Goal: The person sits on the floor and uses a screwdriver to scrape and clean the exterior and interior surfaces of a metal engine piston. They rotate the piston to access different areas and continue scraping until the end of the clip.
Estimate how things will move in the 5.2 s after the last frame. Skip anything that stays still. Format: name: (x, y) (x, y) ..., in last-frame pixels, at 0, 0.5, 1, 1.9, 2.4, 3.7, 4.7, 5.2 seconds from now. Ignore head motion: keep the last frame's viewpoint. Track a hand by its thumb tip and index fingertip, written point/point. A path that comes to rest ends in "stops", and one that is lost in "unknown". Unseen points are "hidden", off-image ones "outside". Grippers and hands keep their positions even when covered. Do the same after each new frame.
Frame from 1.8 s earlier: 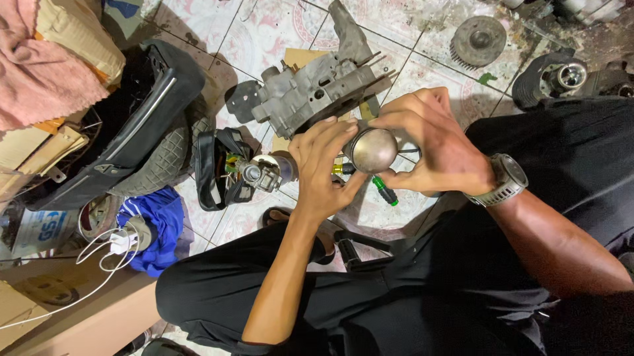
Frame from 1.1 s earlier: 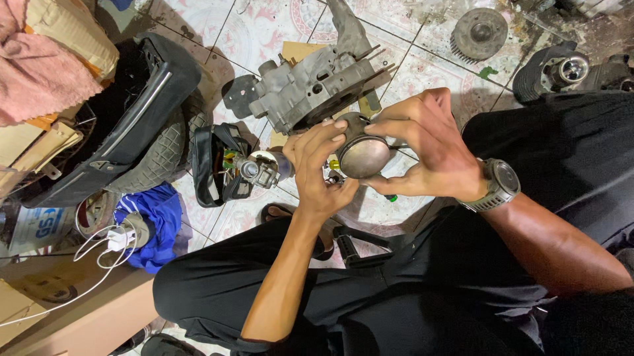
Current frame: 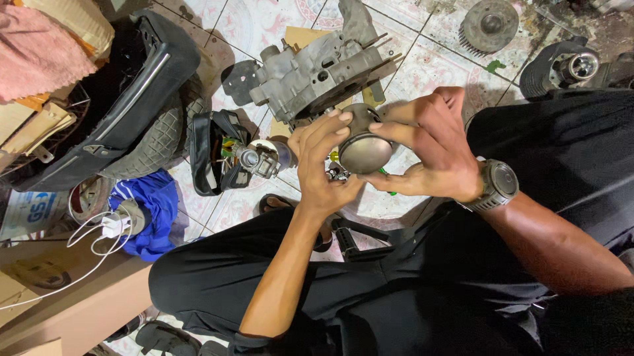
metal engine piston: (363, 143) (348, 148) (346, 153) (342, 148) (265, 136) (300, 154) (242, 166) (237, 164)
small gray cleaning brush: (418, 140) (418, 140) (418, 140) (418, 140) (418, 140) (389, 121) hidden hidden
left hand: (375, 159)/(346, 132) (357, 183)/(347, 164) (344, 197)/(345, 176) (345, 183)/(336, 161) (260, 153)/(271, 176) (286, 157)/(280, 136) (236, 176)/(203, 155) (227, 174)/(199, 153)
right hand: (361, 163)/(371, 128) (362, 169)/(381, 158) (356, 175)/(384, 160) (352, 188)/(377, 141) (479, 31)/(477, 50) (402, 118)/(403, 112) (337, 202)/(332, 180) (330, 197)/(328, 180)

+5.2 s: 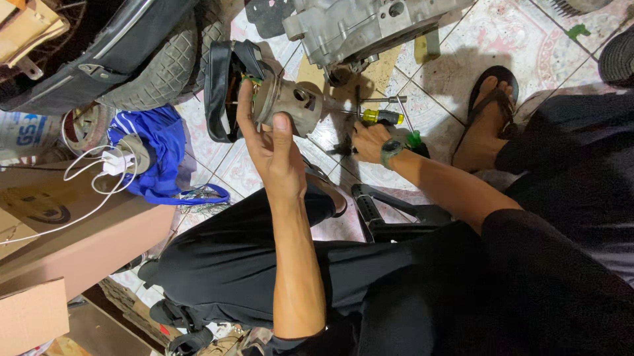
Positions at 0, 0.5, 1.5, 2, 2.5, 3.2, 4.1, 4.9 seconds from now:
metal engine piston: (289, 104) (300, 105) (451, 91) (452, 73) (443, 72) (432, 75) (424, 81) (412, 81)
small gray cleaning brush: hidden hidden (574, 55) (533, 82) (523, 70) (509, 98) (510, 74) (470, 95)
left hand: (278, 115)/(242, 83) (291, 116)/(256, 84) (442, 98)/(444, 70) (443, 85)/(442, 44) (432, 74)/(434, 34) (414, 71)/(416, 34) (405, 82)/(428, 45) (392, 70)/(414, 59)
right hand: (357, 155)/(357, 136) (335, 151)/(336, 123) (562, 54)/(593, 79) (511, 90)/(520, 90) (506, 77)/(512, 79) (497, 105)/(507, 108) (489, 81)/(492, 85) (470, 92)/(475, 101)

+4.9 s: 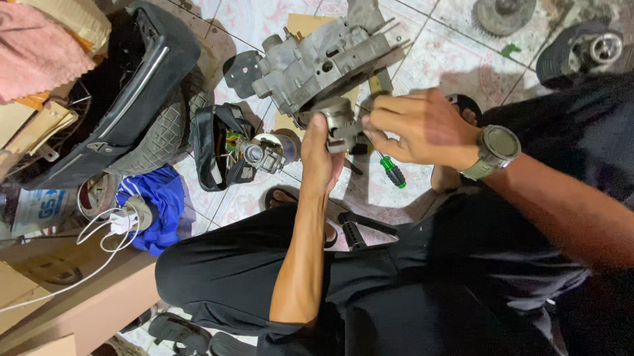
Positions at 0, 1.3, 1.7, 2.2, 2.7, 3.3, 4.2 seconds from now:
metal engine piston: (337, 125) (332, 130) (333, 131) (329, 134) (327, 134) (321, 134) (315, 136)
small gray cleaning brush: (374, 131) (372, 141) (372, 147) (367, 152) (370, 136) (364, 147) (385, 113)
left hand: (317, 119)/(336, 107) (318, 125)/(336, 113) (314, 123)/(335, 112) (309, 125)/(334, 114) (299, 125)/(342, 110) (288, 124)/(338, 104) (275, 131)/(331, 110)
right hand: (370, 129)/(377, 135) (362, 141)/(383, 148) (362, 147)/(383, 158) (363, 152)/(383, 160) (364, 138)/(377, 144) (355, 151)/(366, 150) (377, 121)/(381, 118)

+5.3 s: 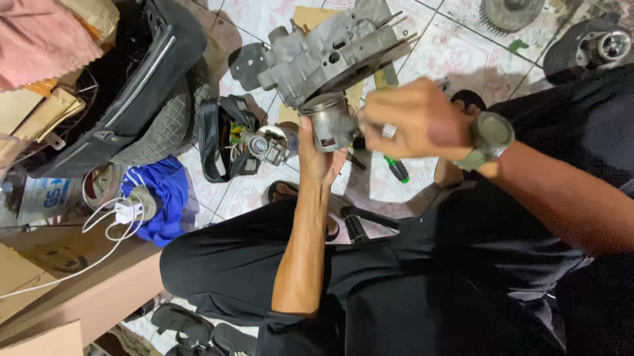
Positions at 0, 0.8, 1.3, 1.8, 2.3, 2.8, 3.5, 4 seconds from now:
metal engine piston: (328, 122) (330, 128) (338, 130) (349, 129) (366, 146) (367, 147) (370, 155) (353, 142)
small gray cleaning brush: (371, 126) (370, 133) (389, 99) (403, 118) (395, 115) (403, 121) (410, 109) (389, 97)
left hand: (307, 117)/(330, 98) (305, 125)/(335, 105) (330, 147)/(338, 108) (358, 157)/(340, 106) (368, 158)/(355, 133) (363, 165)/(358, 147) (360, 185)/(357, 148) (386, 163)/(339, 116)
right hand: (366, 123)/(378, 134) (368, 141)/(387, 152) (380, 95)/(405, 110) (395, 126)/(408, 127) (379, 159)/(388, 102) (380, 159)/(398, 121) (399, 154)/(403, 125) (381, 147)/(359, 107)

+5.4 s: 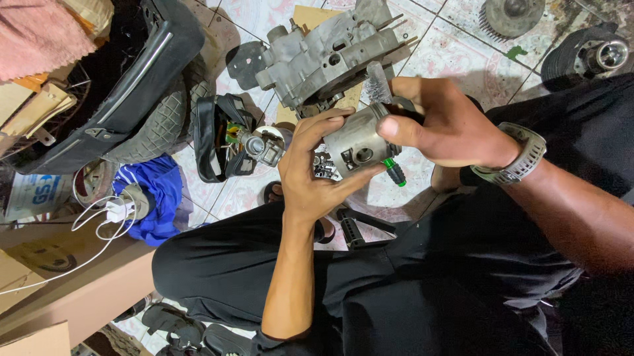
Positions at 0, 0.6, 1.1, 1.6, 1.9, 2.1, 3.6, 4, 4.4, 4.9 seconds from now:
metal engine piston: (360, 140) (360, 139) (359, 141) (360, 140) (355, 139) (353, 138) (370, 147) (358, 142) (345, 122) (352, 126)
small gray cleaning brush: (394, 105) (398, 101) (399, 102) (401, 101) (404, 94) (404, 95) (380, 105) (389, 105) (400, 94) (383, 116)
left hand: (382, 171)/(338, 122) (377, 169)/(329, 120) (375, 171)/(329, 122) (375, 169)/(333, 123) (373, 169)/(329, 121) (371, 168)/(326, 120) (401, 176)/(324, 130) (392, 164)/(330, 122) (364, 135)/(332, 100) (374, 138)/(347, 106)
right hand: (380, 128)/(373, 117) (387, 163)/(372, 108) (385, 165)/(369, 111) (384, 163)/(370, 115) (398, 151)/(382, 89) (396, 150)/(384, 88) (396, 143)/(368, 127) (386, 141)/(362, 122) (388, 104)/(396, 98) (373, 124)/(367, 122)

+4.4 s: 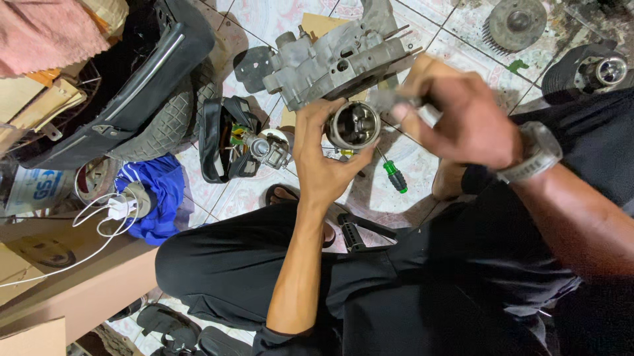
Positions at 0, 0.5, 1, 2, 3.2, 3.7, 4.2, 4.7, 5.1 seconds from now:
metal engine piston: (354, 126) (360, 130) (364, 128) (351, 124) (348, 123) (340, 127) (340, 125) (340, 120) (341, 117)
small gray cleaning brush: (408, 100) (391, 120) (397, 114) (409, 104) (399, 117) (385, 113) (380, 118) (380, 124) (380, 125)
left hand: (372, 138)/(342, 103) (380, 142)/(356, 110) (378, 140)/(350, 108) (362, 137)/(343, 107) (364, 132)/(344, 98) (311, 114)/(343, 102) (312, 115)/(343, 100) (313, 115)/(334, 97) (320, 113)/(340, 108)
right hand: (396, 109)/(404, 104) (381, 128)/(375, 126) (391, 112)/(387, 113) (411, 107)/(403, 109) (395, 119)/(396, 121) (383, 121)/(389, 124) (382, 120)/(396, 127) (379, 129)/(391, 136) (381, 133)/(382, 141)

